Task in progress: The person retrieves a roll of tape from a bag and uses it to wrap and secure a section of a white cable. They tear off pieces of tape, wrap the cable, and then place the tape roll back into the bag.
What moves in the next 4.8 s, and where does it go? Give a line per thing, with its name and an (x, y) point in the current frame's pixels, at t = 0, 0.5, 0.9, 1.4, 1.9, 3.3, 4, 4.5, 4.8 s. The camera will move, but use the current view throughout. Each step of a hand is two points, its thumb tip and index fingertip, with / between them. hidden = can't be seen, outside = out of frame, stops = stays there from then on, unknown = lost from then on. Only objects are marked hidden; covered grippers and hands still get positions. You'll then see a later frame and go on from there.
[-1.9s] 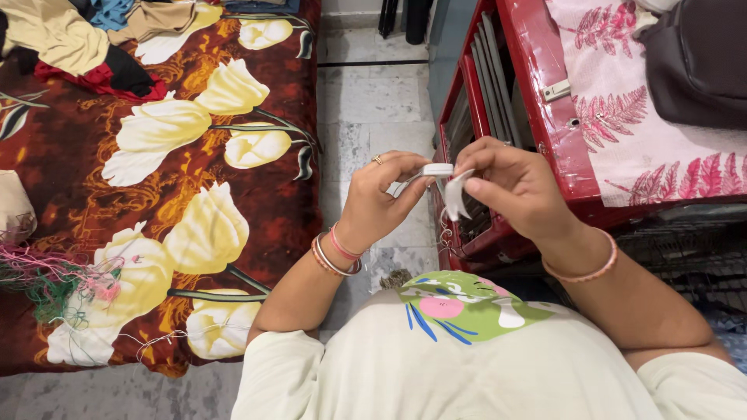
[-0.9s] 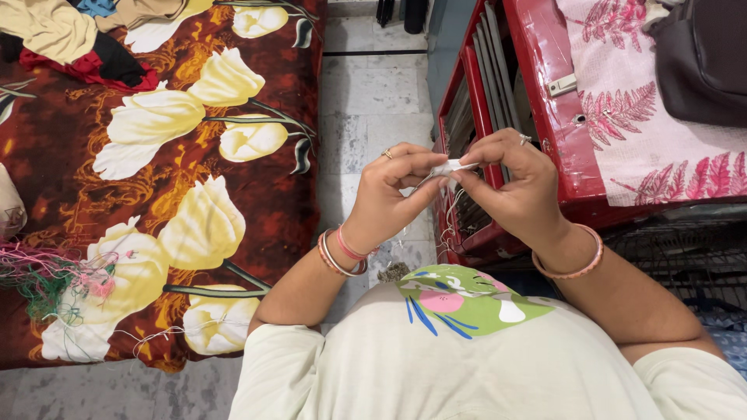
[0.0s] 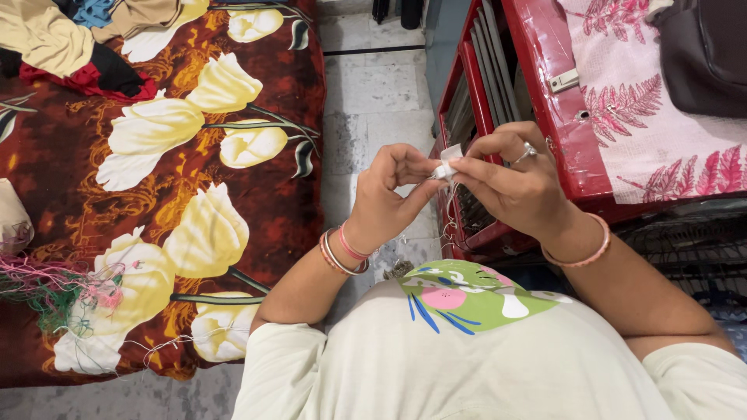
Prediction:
white cable with plug: (441, 173) (449, 181) (446, 177) (449, 179) (455, 187) (463, 201) (460, 192) (462, 194) (451, 187)
small white wrapping strip: (451, 157) (454, 178) (448, 175) (450, 178) (456, 186) (464, 201) (463, 191) (465, 193) hidden
left hand: (439, 184)/(420, 158) (442, 191)/(414, 157) (452, 200)/(442, 160) (448, 197)/(443, 160) (449, 203)/(446, 183) (452, 209)/(455, 200) (449, 209)/(440, 162) (449, 210)/(454, 183) (446, 201)/(450, 173)
right hand: (457, 175)/(455, 162) (457, 179)/(454, 164) (456, 177)/(454, 158) (456, 195)/(456, 162) (459, 199)/(466, 175) (472, 225)/(479, 205) (465, 212)/(465, 178) (463, 207)/(465, 182) (461, 201)/(465, 181)

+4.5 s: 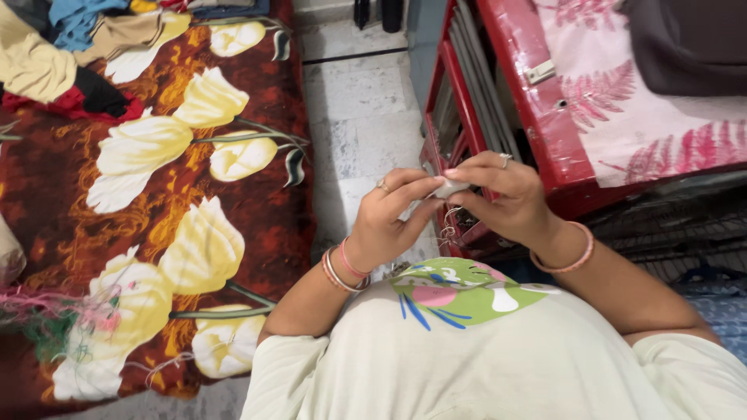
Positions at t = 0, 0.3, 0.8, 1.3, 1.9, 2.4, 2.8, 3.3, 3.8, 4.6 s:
white cable with plug: (447, 189) (435, 183) (478, 149) (529, 133) (521, 137) (502, 136) (419, 124) (383, 157) (369, 169) (374, 171)
roll of clear tape: hidden hidden hidden hidden hidden outside (510, 49) (414, 149) (400, 157) (403, 159)
left hand: (436, 205)/(437, 178) (432, 197)/(433, 169) (473, 161)/(483, 140) (526, 136)/(533, 118) (517, 139)/(519, 117) (493, 133)/(503, 125) (432, 148)/(439, 126) (413, 185)/(408, 164) (397, 200)/(390, 182) (403, 207)/(398, 190)
right hand: (450, 201)/(450, 176) (447, 196)/(449, 175) (551, 135)/(566, 93) outside outside outside (561, 71)/(564, 33) (434, 189)/(442, 149) (412, 201)/(415, 163) (419, 192)/(414, 173)

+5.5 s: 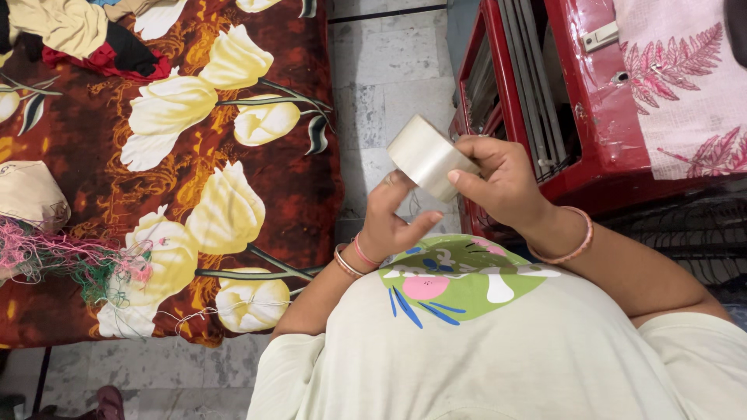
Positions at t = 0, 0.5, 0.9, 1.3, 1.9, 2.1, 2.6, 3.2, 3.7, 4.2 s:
white cable with plug: (408, 182) (410, 192) (410, 205) (406, 204) (385, 135) (398, 134) (395, 146) (408, 156) (436, 173) (454, 188)
roll of clear tape: (432, 159) (433, 156) (432, 157) (440, 158) (437, 182) (437, 188) (442, 200) (451, 209) (479, 227) (483, 235)
left hand: (441, 208)/(433, 179) (431, 187)/(437, 174) (406, 171)/(421, 161) (405, 167)/(417, 169) (425, 193)/(422, 137) (431, 185)/(429, 143) (436, 199)/(425, 163) (453, 210)/(436, 179) (483, 226)/(465, 197) (472, 217)/(468, 205)
right hand: (454, 176)/(443, 164) (457, 182)/(449, 162) (463, 187)/(454, 168) (470, 186)/(459, 171) (464, 193)/(451, 182) (463, 201)/(450, 189) (448, 212)/(453, 202) (475, 222)/(462, 206) (511, 236)/(497, 226) (521, 241)/(502, 232)

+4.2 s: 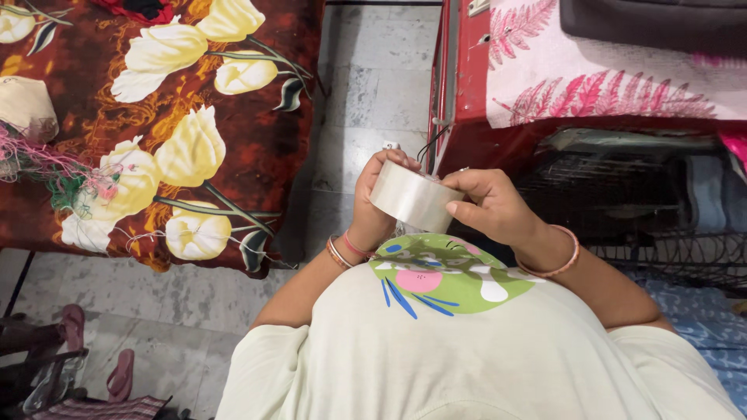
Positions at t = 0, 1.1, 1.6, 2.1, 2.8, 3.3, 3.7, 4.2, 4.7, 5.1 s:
white cable with plug: (391, 147) (362, 146) (358, 144) (360, 146) (361, 144) stops
left hand: (404, 177)/(403, 165) (406, 194)/(402, 147) (391, 174)/(401, 137) (391, 177)/(401, 136) (393, 175)/(403, 137) (395, 176)/(405, 138) stops
right hand: (451, 208)/(437, 199) (443, 197)/(430, 189) (442, 193)/(429, 189) (442, 194)/(429, 191) (449, 195)/(431, 194) (452, 196)/(430, 192) (452, 197)/(431, 191) (455, 198)/(432, 192) (456, 198)/(433, 193) (447, 202)/(424, 183)

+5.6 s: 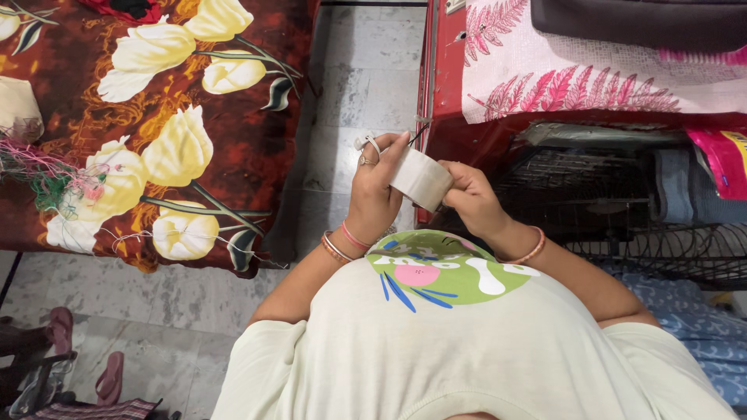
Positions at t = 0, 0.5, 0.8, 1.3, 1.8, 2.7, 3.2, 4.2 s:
right hand: (443, 198)/(425, 186) (445, 197)/(423, 179) (443, 196)/(424, 174) (441, 197)/(424, 173) (440, 198)/(426, 173) (437, 202)/(426, 171) (435, 200)/(425, 172) (438, 194)/(429, 154)

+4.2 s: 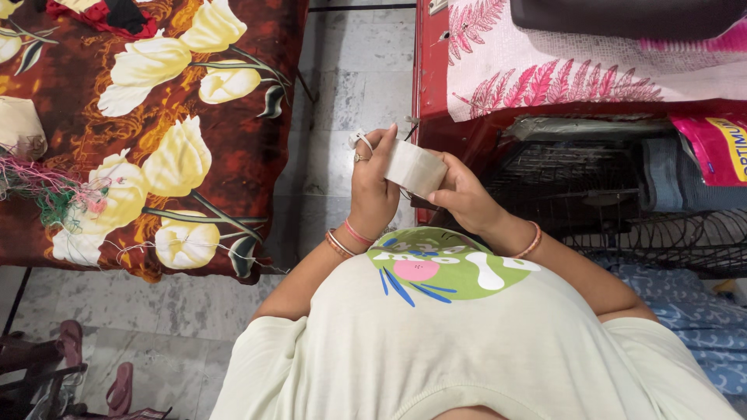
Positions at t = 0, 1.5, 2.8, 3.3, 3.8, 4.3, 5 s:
white cable with plug: (357, 138) (345, 129) (336, 119) (333, 119) (343, 132) (348, 136) (350, 136)
roll of clear tape: (414, 169) (400, 167) (384, 161) (379, 158) (375, 129) (368, 136) (370, 140)
left hand: (389, 169)/(395, 125) (371, 166)/(380, 119) (357, 156)/(365, 112) (356, 155)/(357, 112) (377, 170)/(371, 143) (379, 170)/(371, 152) (381, 167)/(374, 151)
right hand: (430, 195)/(420, 157) (430, 177)/(410, 164) (418, 171)/(397, 163) (418, 162)/(394, 167) (401, 158)/(382, 154) (401, 132)/(401, 122) (401, 135)/(405, 129)

